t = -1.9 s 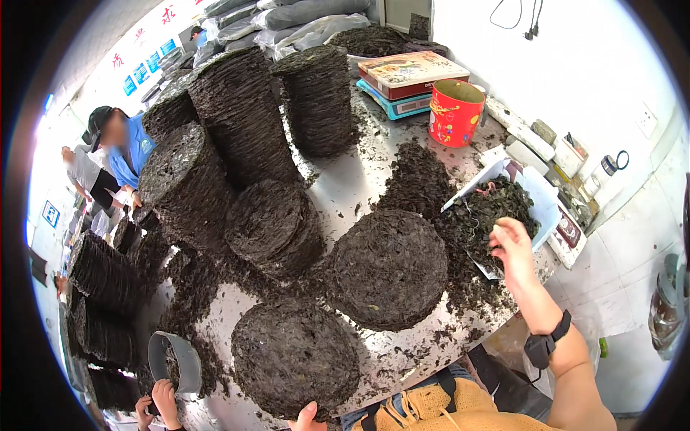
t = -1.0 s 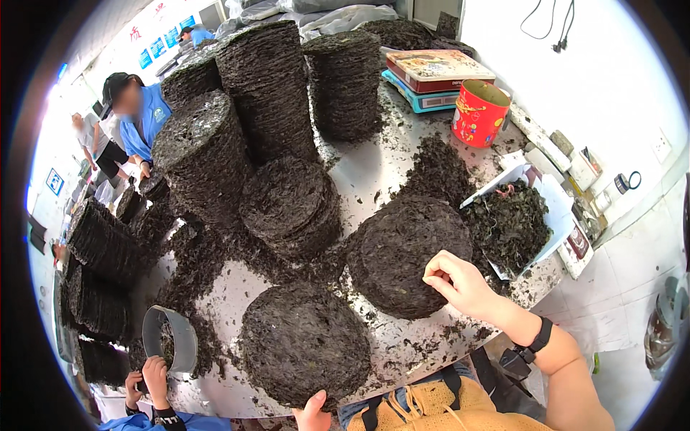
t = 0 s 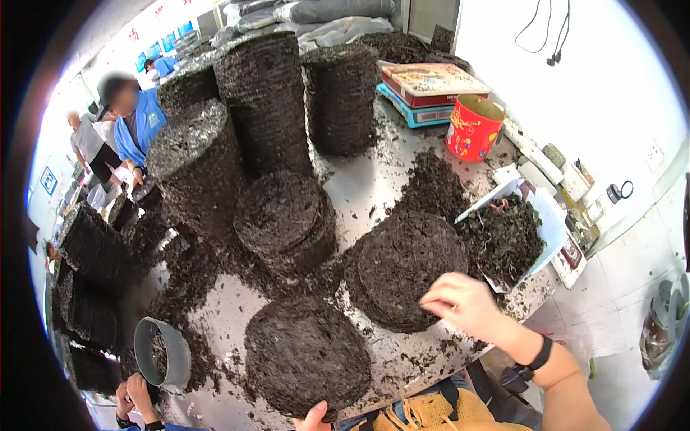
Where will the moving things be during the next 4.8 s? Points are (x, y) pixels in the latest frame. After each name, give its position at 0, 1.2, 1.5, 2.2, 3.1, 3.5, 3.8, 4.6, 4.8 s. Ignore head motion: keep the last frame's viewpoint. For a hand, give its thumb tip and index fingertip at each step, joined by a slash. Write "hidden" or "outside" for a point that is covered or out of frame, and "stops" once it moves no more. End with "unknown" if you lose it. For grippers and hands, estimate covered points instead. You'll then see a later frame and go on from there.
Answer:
round dried seaweed sheet: (307, 357) (305, 341) (309, 351) (319, 352) (325, 355) (330, 356) (318, 354) (303, 348) (305, 347)
left hand: (325, 401)/(315, 386) (317, 389)/(317, 383) (322, 395)/(316, 384) (330, 396)/(329, 403) (339, 405)/(330, 387) (347, 405)/(336, 387) (332, 402)/(331, 400) (312, 398)/(317, 399) (311, 400)/(316, 404)
right hand: (433, 306)/(433, 300) (385, 262)/(387, 257) (439, 255)/(438, 254) (411, 249)/(413, 247) (407, 237)/(409, 236) (416, 228)/(415, 234) (496, 247)/(492, 242) (412, 269)/(414, 264) (413, 272)/(413, 267)

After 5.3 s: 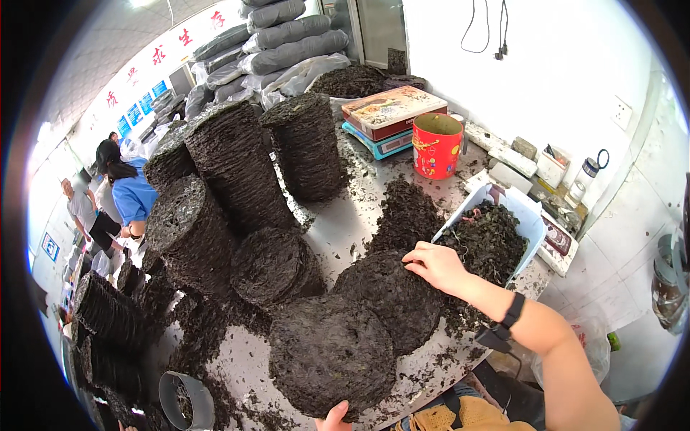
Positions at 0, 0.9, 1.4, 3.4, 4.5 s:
round dried seaweed sheet: (331, 356) (311, 394) (307, 388) (294, 378) (387, 346)
round dried seaweed sheet: (390, 296) (329, 322) (387, 292) stops
left hand: (343, 393)/(337, 408) (331, 426)/(320, 421) (328, 427)/(323, 418) (310, 422)/(309, 408) (363, 383)/(399, 358)
right hand: (411, 268)/(411, 264) (399, 349)/(386, 338) (426, 309)/(422, 300) (411, 334)/(413, 331) (438, 288)/(439, 284)

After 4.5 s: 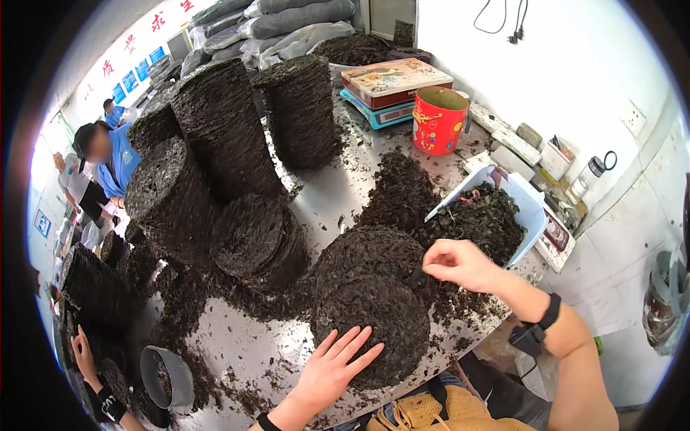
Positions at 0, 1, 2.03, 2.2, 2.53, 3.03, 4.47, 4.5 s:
round dried seaweed sheet: (370, 330) (374, 302) hidden hidden hidden hidden hidden hidden
short stack of seaweed sheets: (372, 264) (372, 264) (372, 294) (374, 280) (337, 162) (326, 181) stops
short stack of seaweed sheets: (259, 244) (259, 244) (259, 244) (259, 244) (259, 244) (267, 246) (278, 376) (278, 376)
round dried seaweed sheet: hidden hidden hidden hidden hidden (264, 236) (290, 357) (289, 358)
left hand: (342, 368)/(382, 344) (359, 355)/(382, 325) (353, 319)/(324, 314) (337, 313)/(305, 304) (249, 285)/(220, 277) (229, 276)/(246, 282) (289, 415)/(257, 401) (289, 416)/(260, 404)
right hand: (429, 271)/(430, 267) (411, 224)/(407, 221) (414, 292)/(412, 286) (417, 276)/(413, 271) (387, 166)/(372, 167) (330, 210)/(346, 189) (328, 391)/(302, 379) (332, 382)/(306, 369)

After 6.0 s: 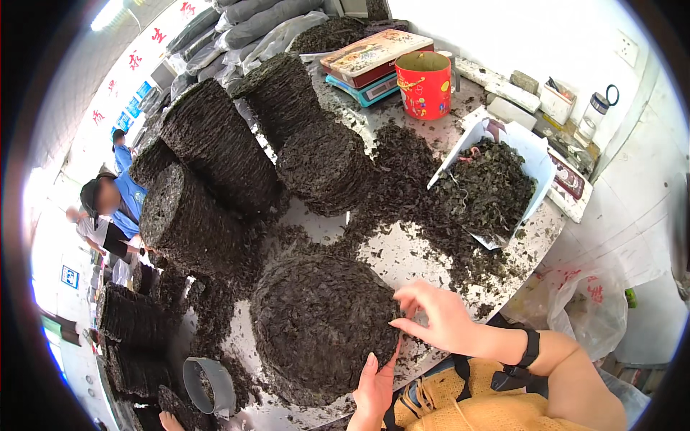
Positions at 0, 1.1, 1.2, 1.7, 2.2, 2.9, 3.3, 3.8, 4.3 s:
round dried seaweed sheet: (326, 326) (360, 313) (354, 316) (436, 239) hidden hidden (381, 296) hidden hidden
round dried seaweed sheet: hidden hidden hidden (315, 324) (409, 310) (401, 306) (419, 238) (392, 309) (415, 351)
left hand: (373, 353)/(367, 329) (382, 359)/(387, 342) (366, 369)/(376, 342) (335, 366)/(344, 353) (399, 344)/(392, 331) (381, 336)/(374, 333) (362, 336)/(359, 313) (352, 355)/(344, 337) (365, 368)/(361, 331)
right hand: (398, 317)/(398, 298) (427, 298)/(424, 288) (420, 307)/(424, 298) (490, 233)/(485, 220) (440, 283)/(437, 270) (490, 256)/(486, 225) (471, 278)/(462, 258) (448, 298)/(444, 292) (437, 309)/(422, 289)

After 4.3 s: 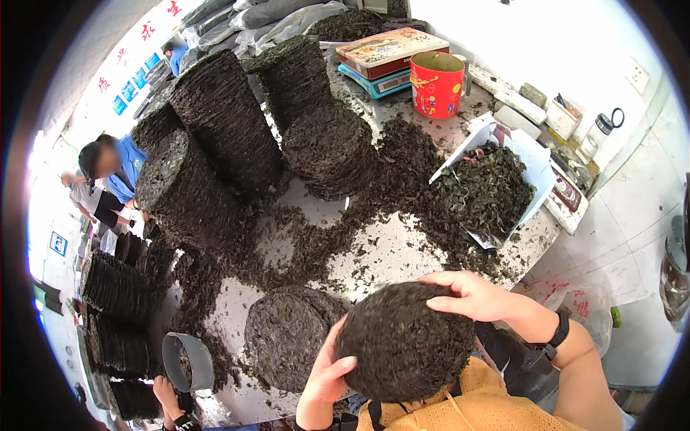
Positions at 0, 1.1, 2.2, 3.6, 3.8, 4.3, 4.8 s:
round dried seaweed sheet: (405, 340) (406, 321) (403, 299) (321, 140) stops
round dried seaweed sheet: (287, 339) (287, 339) (287, 339) (297, 334) (301, 291) (347, 312) (393, 340)
left hand: (354, 354)/(352, 317) (378, 333)/(377, 320) (363, 321)/(360, 310) (269, 377)/(240, 371) (289, 375)/(260, 356) (338, 357)/(330, 342) (347, 357)/(356, 328)
right hand: (431, 299)/(416, 279) (415, 311)/(416, 304) (461, 278)/(453, 273) (353, 351)/(324, 335) (358, 307)/(347, 301) (401, 284)/(400, 250) (388, 295)/(383, 277)

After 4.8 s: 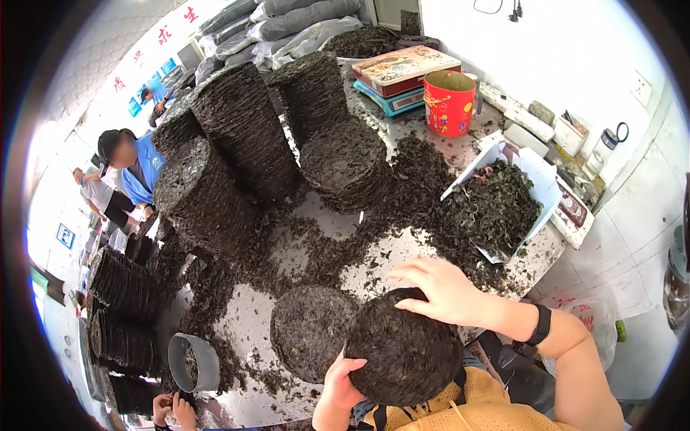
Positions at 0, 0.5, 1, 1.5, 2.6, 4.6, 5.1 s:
round dried seaweed sheet: (403, 347) (400, 338) (362, 276) (333, 151) stops
round dried seaweed sheet: (313, 333) (313, 333) (313, 333) (313, 333) (313, 333) (313, 324) (324, 316)
left hand: (358, 361)/(368, 335) (360, 354)/(366, 335) (338, 347)/(308, 315) (323, 361)/(278, 351) (336, 374)/(307, 357) (348, 368)/(329, 345) (362, 358)/(345, 337)
right hand: (401, 303)/(396, 286) (418, 294)/(420, 290) (417, 268)/(409, 264) (365, 249)/(361, 243) (482, 247)/(477, 244) (357, 368)/(343, 354) (365, 364)/(351, 340)

